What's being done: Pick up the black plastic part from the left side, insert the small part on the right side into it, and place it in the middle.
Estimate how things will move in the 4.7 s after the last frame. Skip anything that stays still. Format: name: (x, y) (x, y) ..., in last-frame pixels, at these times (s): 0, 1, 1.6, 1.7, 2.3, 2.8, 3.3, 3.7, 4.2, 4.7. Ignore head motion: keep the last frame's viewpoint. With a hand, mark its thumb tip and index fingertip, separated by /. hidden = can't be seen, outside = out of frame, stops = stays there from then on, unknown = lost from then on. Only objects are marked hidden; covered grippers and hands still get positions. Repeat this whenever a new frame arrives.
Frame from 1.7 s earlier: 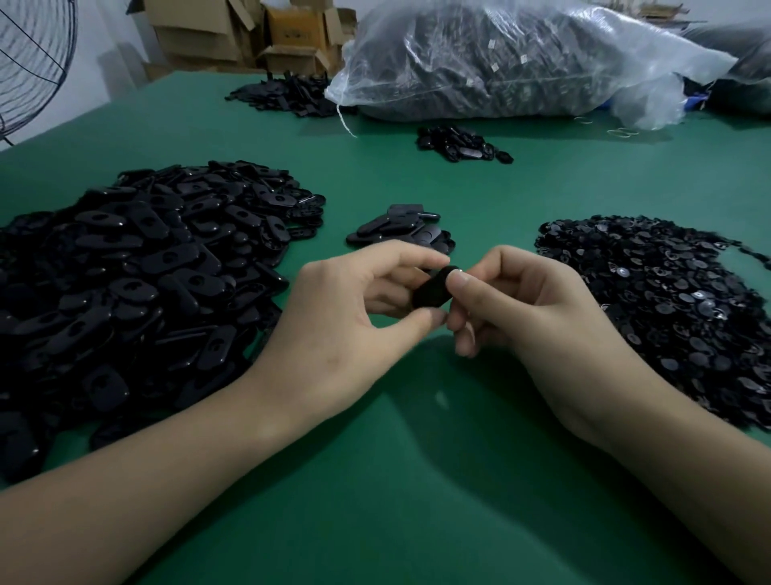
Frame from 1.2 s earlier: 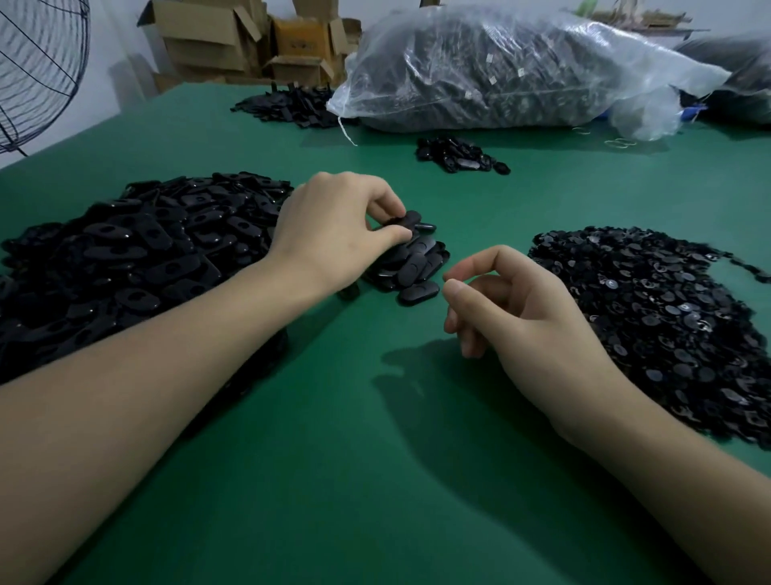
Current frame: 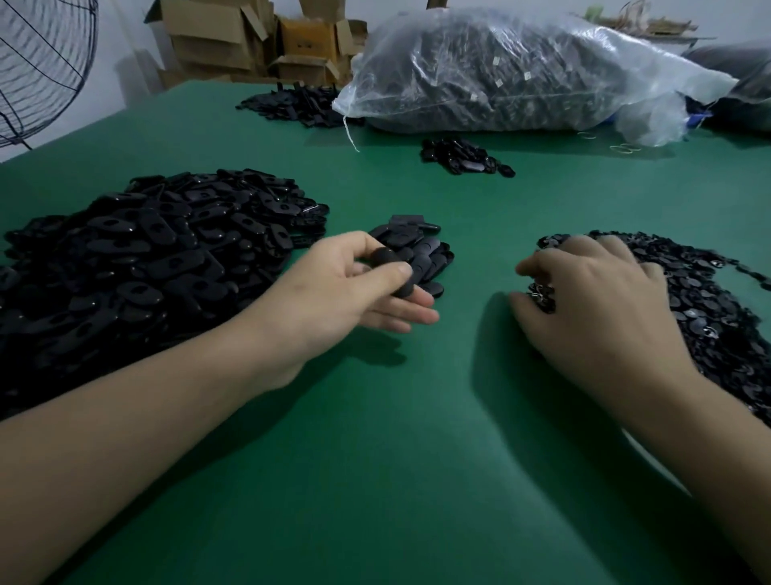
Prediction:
black oval plastic part: (393, 271) (427, 297) (427, 287) (427, 286) (425, 281) (428, 286) (432, 292) stops
small black round insert: hidden (513, 280) (472, 275) (471, 274) (469, 277) (447, 290) (443, 297) (438, 301) hidden hidden
left hand: (404, 266)/(402, 280) (433, 317)/(441, 270) (442, 312)/(444, 255) (442, 312)/(444, 255) (429, 307)/(423, 285) (427, 300)/(432, 291) (436, 319)/(434, 298) (432, 312)/(440, 303) (431, 303)/(441, 306) (428, 303)/(433, 299)
right hand: (512, 288)/(521, 269) (523, 285)/(524, 288) (484, 290)/(462, 264) (484, 288)/(461, 265) (482, 280)/(472, 277) (454, 295)/(451, 297) (447, 298)/(449, 301) (448, 311)/(451, 316) (447, 306)/(456, 306) (446, 310)/(443, 309)

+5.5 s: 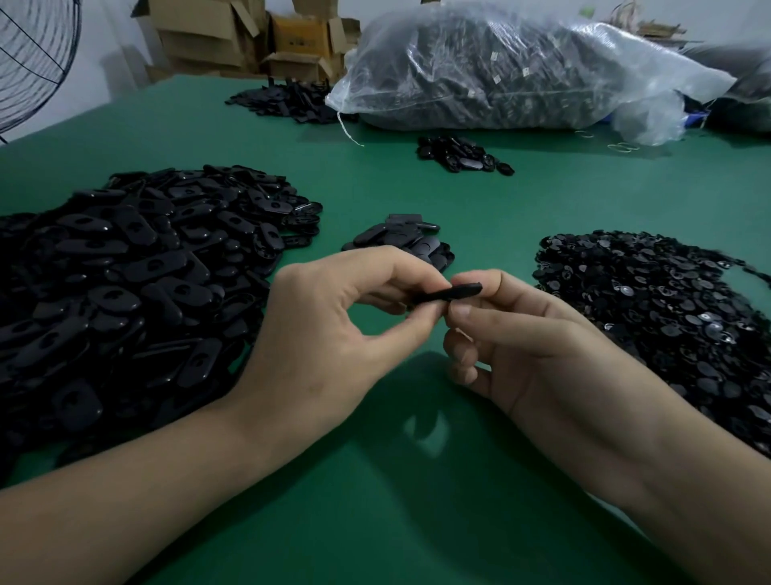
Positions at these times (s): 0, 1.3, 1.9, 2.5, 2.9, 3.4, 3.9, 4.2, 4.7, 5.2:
black oval plastic part: (447, 293) (435, 288) (407, 217) (424, 230) (424, 230) (424, 230) hidden hidden hidden hidden
black oval plastic part: hidden hidden hidden hidden hidden (352, 205) (445, 309) (447, 317) stops
left hand: (432, 300)/(448, 285) (428, 303)/(434, 289) (412, 229)/(409, 211) (313, 228)/(298, 214) (303, 228)/(308, 222) (338, 205)/(340, 203) (439, 340)/(447, 299) (444, 350)/(449, 290) (447, 349)/(443, 291) (443, 351)/(448, 299)
right hand: (449, 324)/(445, 295) (453, 293)/(447, 305) (465, 284)/(462, 286) (463, 290)/(461, 285) (457, 296)/(456, 295) (465, 288)/(462, 288) (466, 285)/(462, 307) (465, 287)/(458, 308) (529, 298)/(526, 292) (529, 301)/(526, 299)

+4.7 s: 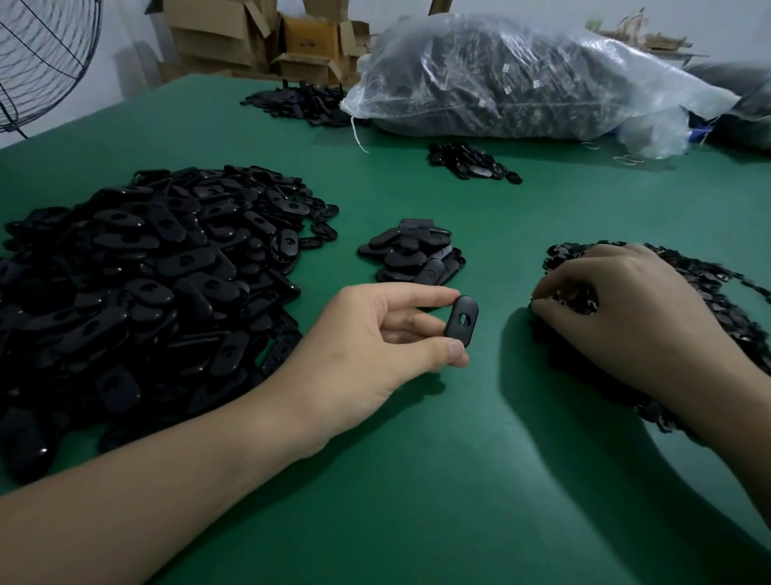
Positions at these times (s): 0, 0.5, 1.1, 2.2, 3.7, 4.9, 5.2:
black oval plastic part: (461, 321) (465, 322) (450, 298) (451, 300) (457, 299) (464, 290) (462, 290)
small black round insert: hidden (526, 307) (488, 285) (467, 298) hidden hidden hidden
left hand: (461, 348)/(458, 294) (458, 350)/(463, 302) (443, 328)/(447, 286) (441, 326)/(445, 307) (442, 321)/(454, 323) (457, 299)/(470, 293) (448, 300)/(462, 279)
right hand: (537, 303)/(534, 298) (537, 307)/(534, 305) (510, 295)/(492, 289) (475, 311)/(473, 299) (466, 311)/(451, 306) (469, 317)/(468, 310) (463, 318)/(460, 307)

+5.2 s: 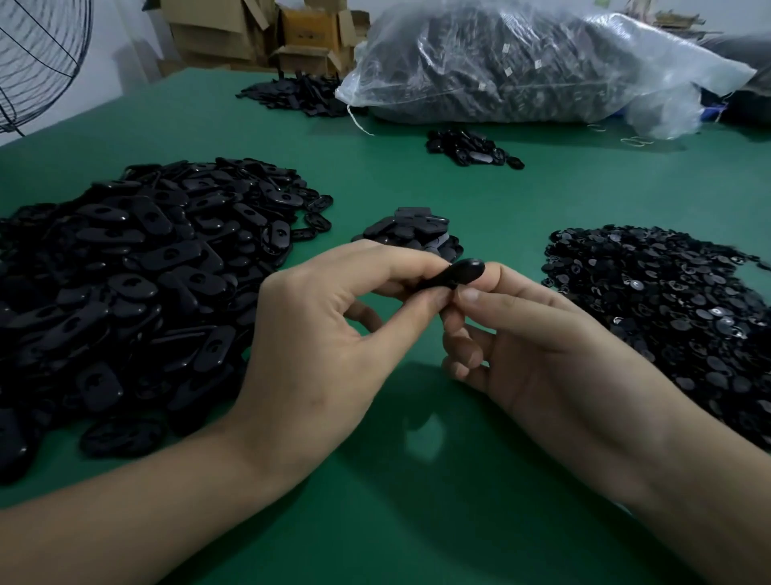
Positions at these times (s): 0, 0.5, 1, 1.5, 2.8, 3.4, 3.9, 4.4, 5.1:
black oval plastic part: (452, 276) (449, 282) (450, 295) (448, 291) (433, 254) (426, 241) (426, 241) (426, 241) hidden
black oval plastic part: hidden hidden hidden hidden hidden hidden (282, 227) (443, 315) (432, 304)
left hand: (438, 288)/(452, 265) (436, 291)/(449, 279) (434, 280)/(437, 277) (427, 294)/(441, 288) (432, 279)/(426, 237) (317, 226)/(283, 206) (294, 245)/(293, 211) (457, 352)/(467, 295) (440, 329)/(458, 273)
right hand: (453, 306)/(450, 295) (457, 310)/(446, 302) (466, 324)/(450, 307) (452, 320)/(461, 309) (453, 301)/(448, 289) (462, 292)/(470, 266) (513, 287)/(514, 259) (530, 291)/(525, 291) (494, 284)/(479, 263)

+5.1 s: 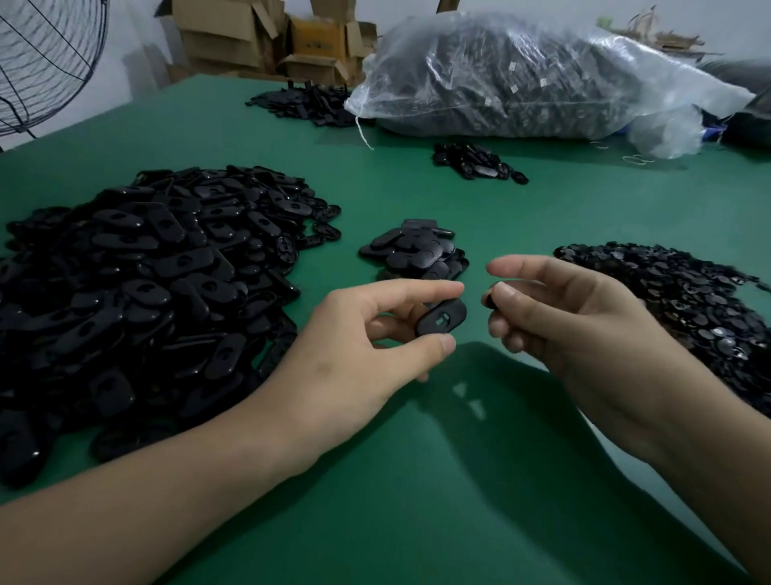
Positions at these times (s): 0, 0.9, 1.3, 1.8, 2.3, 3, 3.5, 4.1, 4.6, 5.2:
black oval plastic part: (441, 318) (442, 318) (444, 334) (441, 335) (445, 309) (455, 299) (456, 304) (457, 309) (457, 305) (448, 299)
small black round insert: (490, 298) (476, 316) (477, 302) (464, 310) (476, 298) (469, 300) (459, 312) hidden hidden hidden
left hand: (448, 343)/(467, 288) (441, 318)/(450, 267) (455, 331)/(460, 315) (455, 326)/(458, 318) (441, 337)/(446, 273) (441, 332)/(456, 281) (443, 334)/(460, 286) (447, 334)/(461, 291) (439, 323)/(453, 292) (440, 311)/(450, 278)
right hand: (503, 301)/(487, 279) (492, 332)/(484, 276) (496, 319)/(498, 276) (478, 321)/(470, 290) (492, 308)/(468, 293) (491, 320)/(470, 302) (465, 324)/(464, 317) (469, 324)/(471, 327) (470, 312)/(468, 316) (471, 309)/(470, 281)

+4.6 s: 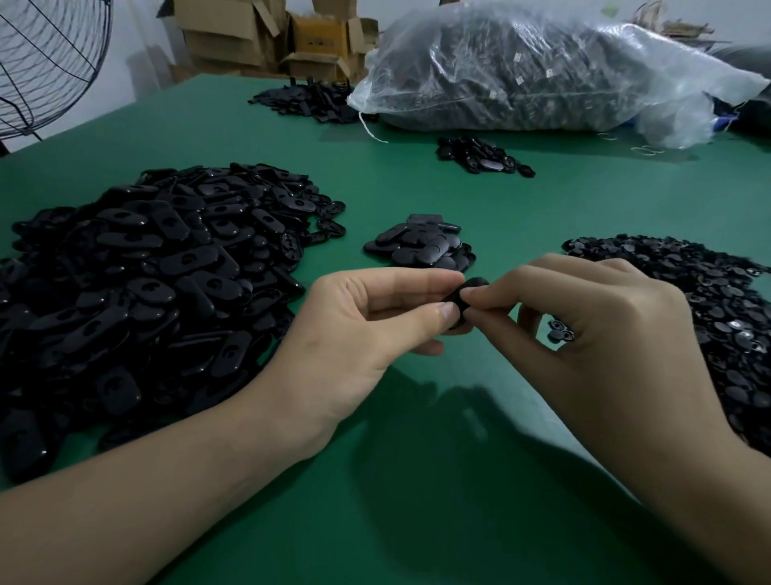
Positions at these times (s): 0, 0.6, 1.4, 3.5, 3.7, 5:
black oval plastic part: (465, 299) (455, 293) (466, 306) (477, 309) (467, 306) (428, 225)
right hand: (478, 306)/(476, 311) (479, 302)/(478, 275) (471, 330)/(469, 316) (490, 333)/(482, 305) (476, 335)/(483, 313) (494, 289)/(488, 287)

